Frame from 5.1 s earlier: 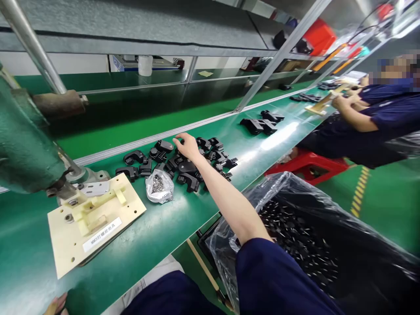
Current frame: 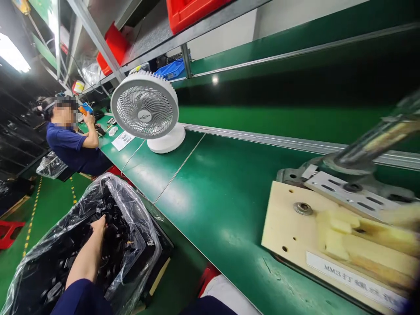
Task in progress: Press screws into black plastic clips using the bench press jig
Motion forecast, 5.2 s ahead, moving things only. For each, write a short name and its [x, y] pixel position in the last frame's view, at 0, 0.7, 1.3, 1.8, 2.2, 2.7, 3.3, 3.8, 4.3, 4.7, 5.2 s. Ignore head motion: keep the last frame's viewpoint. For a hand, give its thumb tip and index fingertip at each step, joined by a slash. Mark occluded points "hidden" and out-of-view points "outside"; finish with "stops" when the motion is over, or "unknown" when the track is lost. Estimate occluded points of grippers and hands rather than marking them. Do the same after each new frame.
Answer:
black plastic C-shaped clip: hidden [100, 203] outside outside outside outside outside [409, 280] [389, 277] [384, 283] [384, 283]
black knob with metal screw: hidden hidden hidden outside outside outside [396, 282] [365, 272] [352, 270] [346, 273] [346, 273]

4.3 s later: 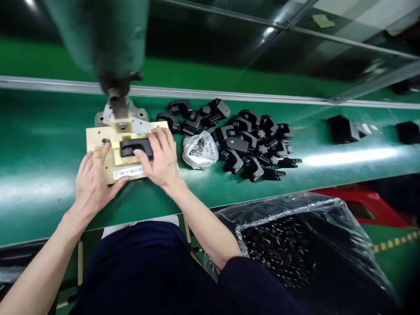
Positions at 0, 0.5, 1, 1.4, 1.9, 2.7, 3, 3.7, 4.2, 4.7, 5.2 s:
small metal fastener: hidden hidden [203, 148] [216, 145] [216, 146] [141, 196] [140, 199] [140, 207] [131, 203] [118, 138] [118, 136]
left hand: [130, 176]/[106, 142] [120, 177]/[103, 147] [98, 202]/[67, 174] [104, 204]/[87, 177] [109, 206]/[91, 178] [140, 206]/[138, 188] [140, 198]/[132, 181] [136, 207]/[137, 185] [125, 202]/[124, 183] [115, 139]/[103, 109] [119, 142]/[104, 105]
right hand: [135, 147]/[144, 135] [195, 143]/[190, 141] [204, 148]/[199, 150] [213, 147]/[214, 144] [216, 145]/[215, 145] [148, 202]/[139, 195] [149, 203]/[138, 198] [144, 205]/[142, 210] [137, 196]/[134, 200] [121, 140]/[119, 141] [123, 136]/[122, 136]

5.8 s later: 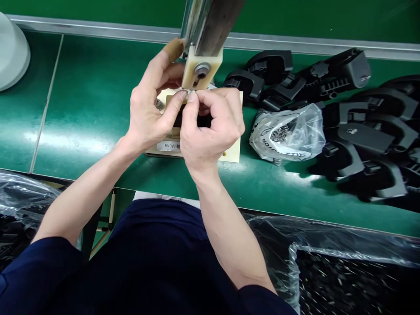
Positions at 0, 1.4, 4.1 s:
left hand: [186, 101]/[182, 33] [188, 95]/[181, 25] [173, 105]/[160, 43]

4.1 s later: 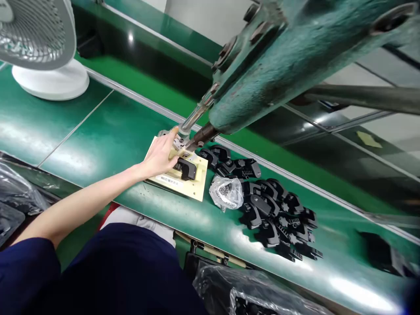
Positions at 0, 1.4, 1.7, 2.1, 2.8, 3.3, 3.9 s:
black plastic C-shaped clip: [186, 167] [186, 167] [187, 164] [176, 202] [172, 212] [168, 218] [166, 225]
black knob with metal screw: hidden [177, 164] [177, 164] [165, 203] hidden hidden hidden
left hand: [174, 155]/[178, 127] [112, 172]/[116, 164] [114, 174]/[116, 164] [163, 201]/[157, 176] [163, 216]/[159, 189] [156, 211]/[160, 187] [167, 203]/[168, 192]

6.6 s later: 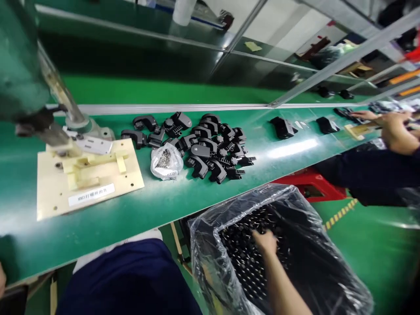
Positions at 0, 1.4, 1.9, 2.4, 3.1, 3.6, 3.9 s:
black plastic C-shaped clip: hidden outside outside hidden [3, 295] [93, 247] [103, 164]
black knob with metal screw: hidden hidden hidden [68, 288] [48, 289] [111, 233] [95, 171]

